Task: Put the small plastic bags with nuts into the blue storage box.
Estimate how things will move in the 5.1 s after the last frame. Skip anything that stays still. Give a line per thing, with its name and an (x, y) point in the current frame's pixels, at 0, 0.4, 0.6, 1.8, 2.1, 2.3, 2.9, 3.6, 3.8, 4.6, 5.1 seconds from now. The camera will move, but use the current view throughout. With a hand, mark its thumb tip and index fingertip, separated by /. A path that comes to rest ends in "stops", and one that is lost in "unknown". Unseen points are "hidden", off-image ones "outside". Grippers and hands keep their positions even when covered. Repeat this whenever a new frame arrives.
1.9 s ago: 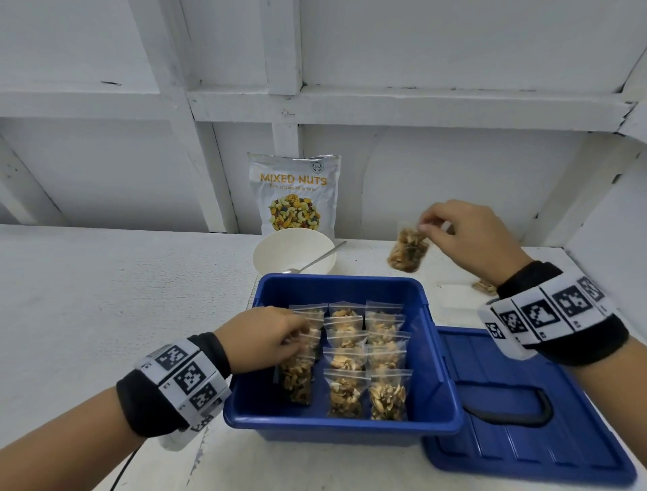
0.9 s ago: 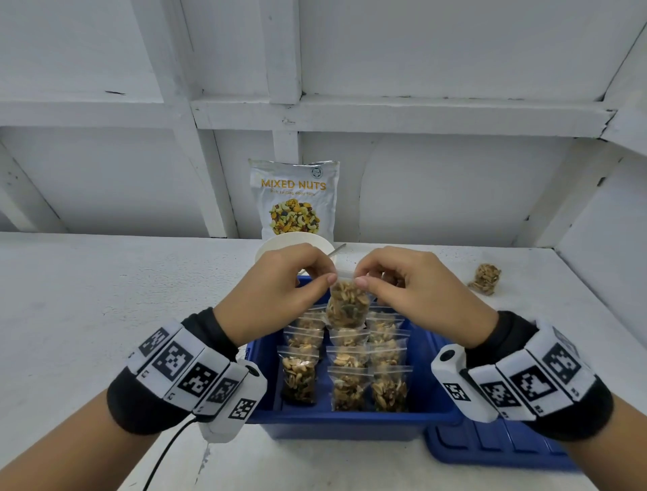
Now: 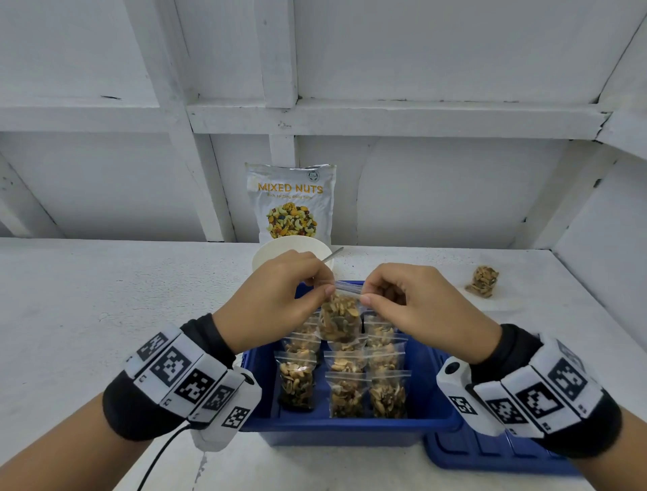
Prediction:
small clear bag of nuts: (341, 315) (342, 314) (343, 314) (317, 342) (294, 394) (299, 398) (299, 397) (292, 395) stops
small clear bag of nuts: (483, 280) (483, 280) (483, 280) (483, 280) (483, 280) (483, 280) (477, 285) (359, 287) (348, 293) (332, 290) (333, 295)
left hand: (335, 286)/(331, 292) (336, 288)/(337, 291) (340, 290)/(339, 296) (316, 326)/(317, 331) (301, 370)/(301, 370) (293, 383)/(284, 391) (297, 381)/(292, 384) (323, 276)/(332, 259) (341, 268)/(347, 259) (320, 263)/(322, 267) (322, 268)/(323, 273)
right hand: (358, 296)/(360, 300) (358, 295)/(358, 299) (359, 296)/(359, 302) (384, 289)/(376, 284) (454, 267)/(450, 259) (486, 275)/(488, 260) (490, 271)/(488, 275) (373, 259)/(371, 264) (357, 269)/(352, 275) (356, 270)/(356, 274) (352, 270)/(350, 277)

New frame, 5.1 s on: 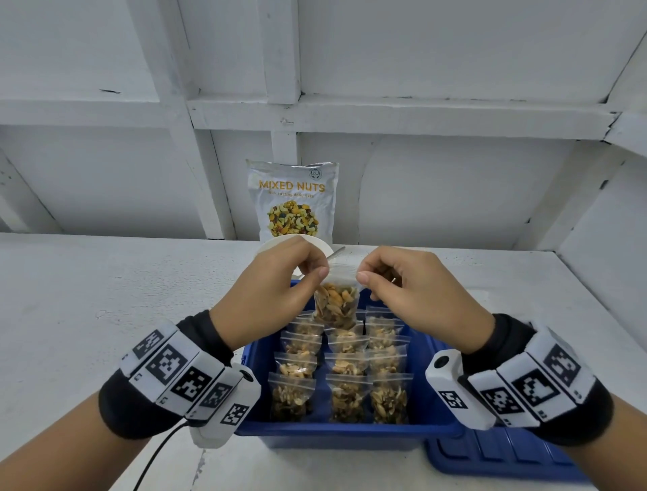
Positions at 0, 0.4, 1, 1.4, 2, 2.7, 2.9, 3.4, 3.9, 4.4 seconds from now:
small clear bag of nuts: (337, 300) (336, 302) (339, 306) (340, 310) (338, 313) (322, 368) (323, 377) (317, 401) stops
left hand: (324, 269)/(325, 275) (330, 270)/(330, 273) (337, 277)/(335, 280) (342, 282)/(338, 287) (339, 289)/(338, 293) (335, 337)/(324, 345) (331, 343)/(324, 350) (320, 381)/(318, 388) (313, 388)/(343, 365) (328, 382)/(320, 380)
right hand: (356, 272)/(353, 279) (352, 275)/(350, 281) (346, 280)/(346, 285) (346, 285)/(346, 289) (353, 289)/(352, 290) (393, 336)/(390, 341) (393, 336)/(391, 341) (400, 325)/(397, 309) (400, 327)/(403, 295) (445, 356)/(447, 336)

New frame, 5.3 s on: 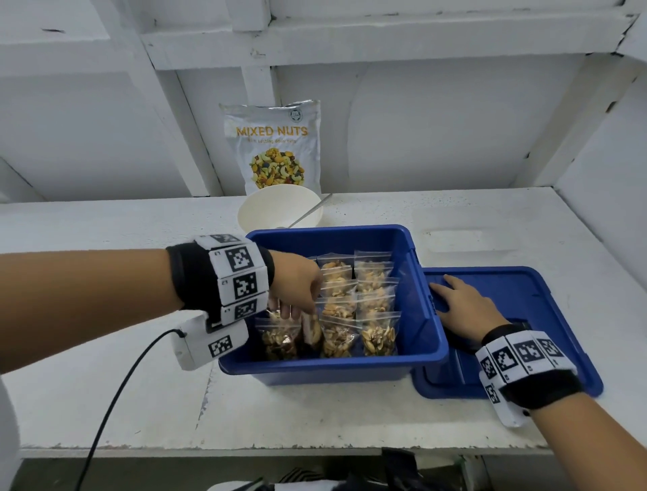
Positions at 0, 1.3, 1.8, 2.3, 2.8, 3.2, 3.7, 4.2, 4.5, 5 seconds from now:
blue lid with black handle: (500, 329) (500, 329) (500, 329) (500, 329) (500, 329) (500, 329) (500, 329) (503, 340) (526, 337) (595, 263)
left hand: (318, 308)/(312, 307) (285, 279)/(289, 276) unknown
right hand: (423, 309)/(429, 278) (423, 307)/(428, 276) (423, 307)/(428, 277) (422, 307)/(428, 277) (423, 307)/(428, 277) (423, 307)/(428, 277) (432, 315)/(435, 290) (474, 401)/(463, 326) (492, 391)/(496, 329) (507, 317)/(510, 241)

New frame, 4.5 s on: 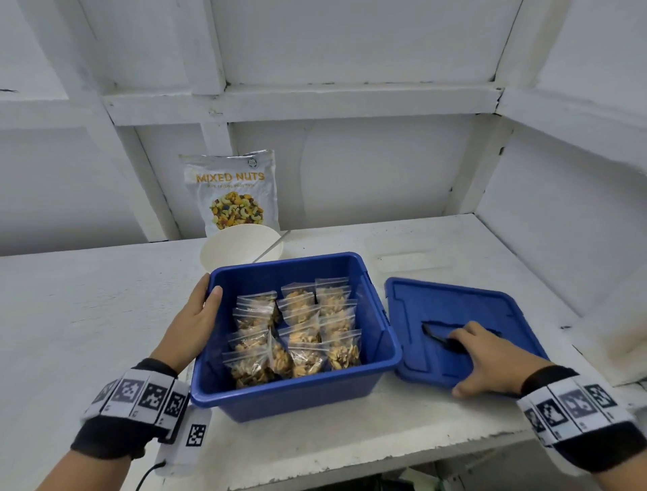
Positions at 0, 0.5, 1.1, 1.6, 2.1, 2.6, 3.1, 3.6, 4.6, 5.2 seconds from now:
blue lid with black handle: (463, 335) (492, 265) (313, 296) (303, 307) (292, 313) (296, 318) (321, 280) (375, 149) (367, 192) (365, 182)
blue storage box: (293, 335) (293, 335) (293, 335) (293, 335) (293, 335) (305, 357) (327, 320) (376, 182) (371, 217) (368, 209)
left hand: (219, 284)/(222, 267) (219, 286)/(221, 268) (210, 273)/(236, 272) (237, 298)/(225, 265) (219, 306)/(203, 268) (223, 308)/(205, 277) (246, 263)/(246, 247) (314, 146)/(311, 131) (329, 193)/(325, 188) (321, 189)/(312, 182)
right hand: (445, 390)/(442, 335) (443, 317)/(438, 256) (291, 358)/(278, 292) (341, 282)/(340, 253) (368, 298)/(360, 276) (368, 304)/(365, 288) (401, 268)/(388, 264) (441, 144)/(432, 140) (412, 186)/(407, 188) (434, 198)/(430, 205)

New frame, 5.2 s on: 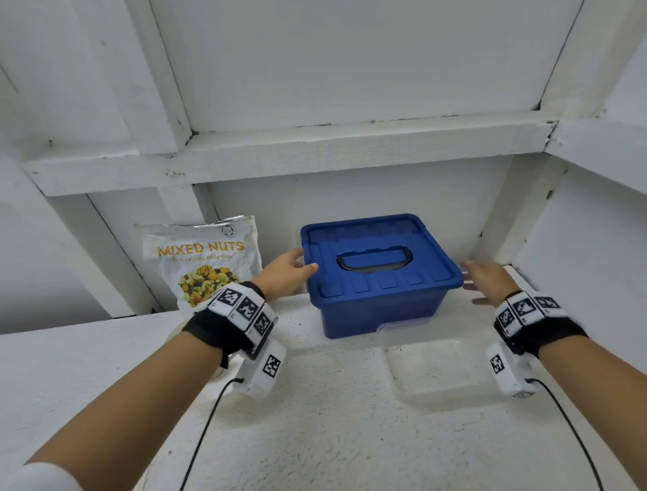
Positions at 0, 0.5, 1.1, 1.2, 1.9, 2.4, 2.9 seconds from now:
silver mixed nuts pouch: (204, 265) (204, 265) (204, 265) (204, 265) (206, 269) (239, 268) (251, 268)
white bowl with spoon: (217, 359) (217, 359) (217, 359) (217, 359) (217, 359) (212, 359) (249, 358)
left hand: (316, 262)/(306, 248) (259, 305)/(265, 298) (180, 318)/(190, 310) (169, 321)/(178, 311) (155, 350)/(150, 335) (168, 354)/(177, 333) (207, 351)/(214, 333)
right hand: (466, 264)/(459, 269) (453, 338)/(446, 341) (417, 309)/(428, 326) (383, 301)/(397, 317) (242, 242)/(246, 239) (284, 231)/(280, 231) (294, 236)/(294, 240)

